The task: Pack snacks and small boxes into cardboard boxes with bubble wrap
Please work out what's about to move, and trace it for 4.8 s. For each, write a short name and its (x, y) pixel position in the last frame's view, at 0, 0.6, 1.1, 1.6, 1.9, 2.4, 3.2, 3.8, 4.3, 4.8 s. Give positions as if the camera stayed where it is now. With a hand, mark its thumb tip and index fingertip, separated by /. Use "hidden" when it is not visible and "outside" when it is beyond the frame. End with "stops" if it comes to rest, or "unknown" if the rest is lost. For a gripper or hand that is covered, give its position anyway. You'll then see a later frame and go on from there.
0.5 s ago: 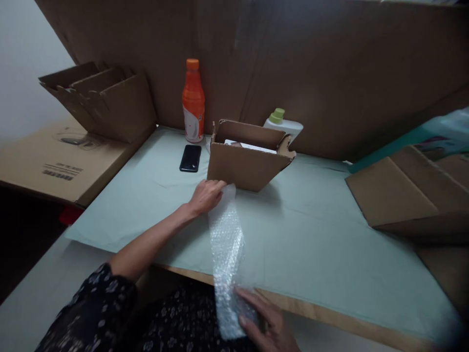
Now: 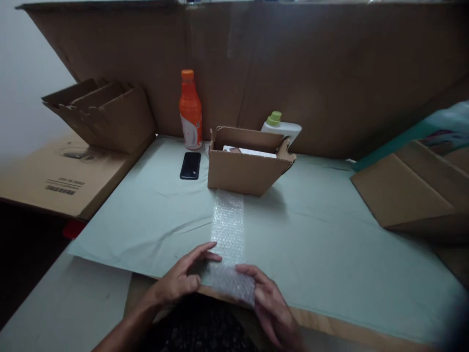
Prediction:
bubble wrap strip: (229, 244) (228, 228) (228, 233) (225, 241) (225, 240) (224, 251) (278, 181) (216, 144) (222, 148) (223, 146)
left hand: (207, 277)/(216, 244) (212, 247)/(211, 223) (215, 248)/(219, 233) (213, 252)/(218, 238) (218, 249)/(219, 235) (217, 255)/(215, 242) (223, 168)/(224, 150) (223, 159)/(228, 157) (220, 167)/(218, 152) (226, 172)/(221, 152)
right hand: (256, 288)/(236, 269) (239, 263)/(230, 254) (239, 255)/(238, 245) (238, 257)/(236, 245) (235, 254)/(229, 245) (232, 252)/(227, 248) (287, 191)/(284, 179) (221, 153)/(219, 158) (232, 148)/(216, 146) (304, 170)/(312, 159)

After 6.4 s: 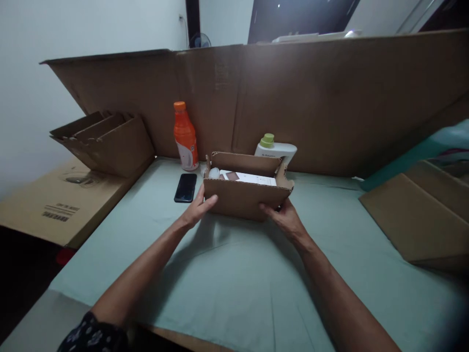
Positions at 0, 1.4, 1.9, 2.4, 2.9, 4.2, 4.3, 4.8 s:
bubble wrap strip: (214, 174) (105, 209) (102, 205) (134, 157) hidden hidden hidden hidden
cardboard box with white carton: (245, 188) (133, 197) (127, 191) (146, 157) stops
cardboard box with red snack bag: (412, 215) hidden hidden hidden hidden outside (465, 224) (247, 232)
right hand: (260, 202)/(267, 189) (152, 193)/(157, 175) (147, 185)/(153, 169) (154, 168)/(160, 158) unknown

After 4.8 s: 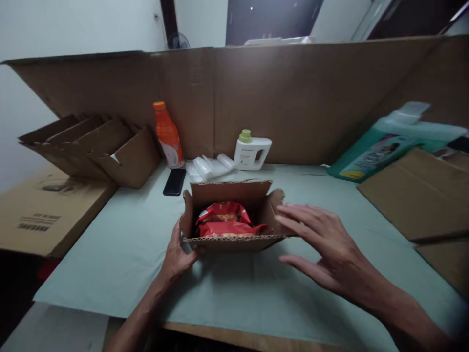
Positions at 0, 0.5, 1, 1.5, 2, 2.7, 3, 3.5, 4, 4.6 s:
cardboard box with red snack bag: (231, 219) (230, 207) (230, 210) (227, 211) (226, 203) (222, 181) stops
bubble wrap strip: (202, 168) (202, 168) (202, 168) hidden hidden (196, 250) (193, 268) (200, 278) (222, 269) (219, 266)
left hand: (199, 244)/(185, 218) (196, 231)/(196, 216) (182, 185)/(185, 186) unknown
right hand: (285, 247)/(278, 222) (249, 236)/(254, 232) (254, 244)/(250, 237) (251, 248)/(248, 239) (238, 233)/(245, 223) (204, 279)/(212, 237) (217, 270)/(227, 243) (232, 280)/(231, 259) (263, 259)/(261, 245) (255, 267)/(253, 257)

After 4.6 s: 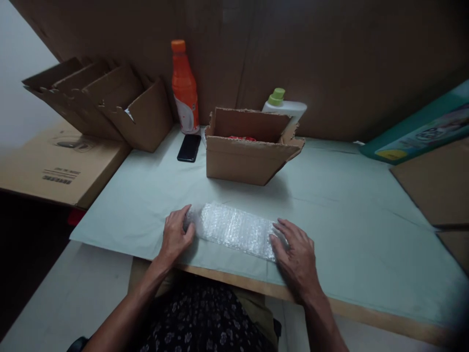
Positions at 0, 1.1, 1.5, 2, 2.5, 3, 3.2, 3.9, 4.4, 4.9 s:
cardboard box with red snack bag: (248, 148) (251, 147) (251, 138) stops
bubble wrap strip: (234, 230) (235, 231) (235, 231) (233, 232) (228, 233) (227, 232) (228, 231) (228, 231) (225, 232) (222, 229)
left hand: (192, 224)/(193, 206) (212, 170)/(204, 151) (211, 161)/(205, 146) (205, 182)/(205, 184) (223, 178)/(225, 176) (214, 198)/(219, 189) (219, 206)/(226, 198) (222, 232)/(231, 229) (218, 247)/(229, 247) (213, 262)/(219, 243)
right hand: (272, 234)/(270, 225) (268, 183)/(274, 172) (265, 174)/(268, 166) (236, 207)/(239, 208) (242, 208)/(242, 214) (244, 209)/(244, 214) (246, 210)/(245, 214) (250, 232)/(249, 223) (243, 282)/(227, 272) (235, 258)/(232, 258)

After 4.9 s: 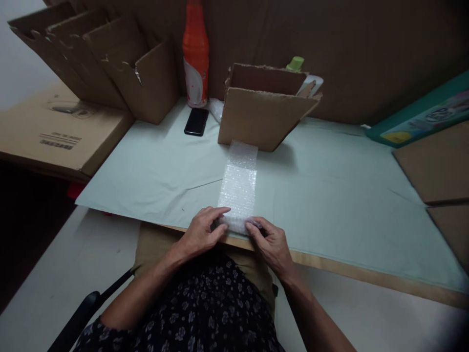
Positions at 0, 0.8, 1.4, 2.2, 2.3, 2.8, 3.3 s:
left hand: (225, 226)/(230, 209) (224, 213)/(228, 200) (226, 220)/(233, 206) (226, 205)/(230, 193) (228, 205)/(229, 192) (224, 205)/(224, 193) (215, 205)/(207, 190)
right hand: (247, 222)/(242, 224) (250, 233)/(247, 222) (251, 224)/(247, 215) (245, 224)/(244, 208) (245, 220)/(242, 207) (244, 215)/(245, 199) (239, 211)/(237, 202)

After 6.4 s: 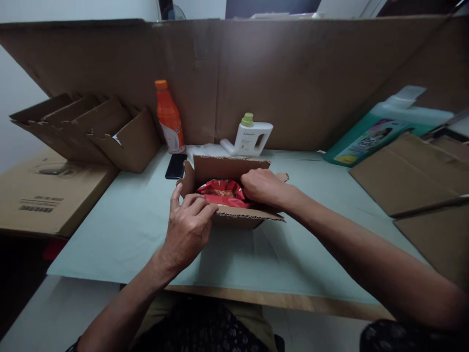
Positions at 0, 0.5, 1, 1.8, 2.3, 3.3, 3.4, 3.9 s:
cardboard box with red snack bag: (230, 196) (232, 195) (183, 190) (196, 208) (154, 193) (17, 168) (18, 168) (22, 164)
bubble wrap strip: hidden (254, 190) (214, 184) (214, 197) (173, 179) hidden hidden hidden

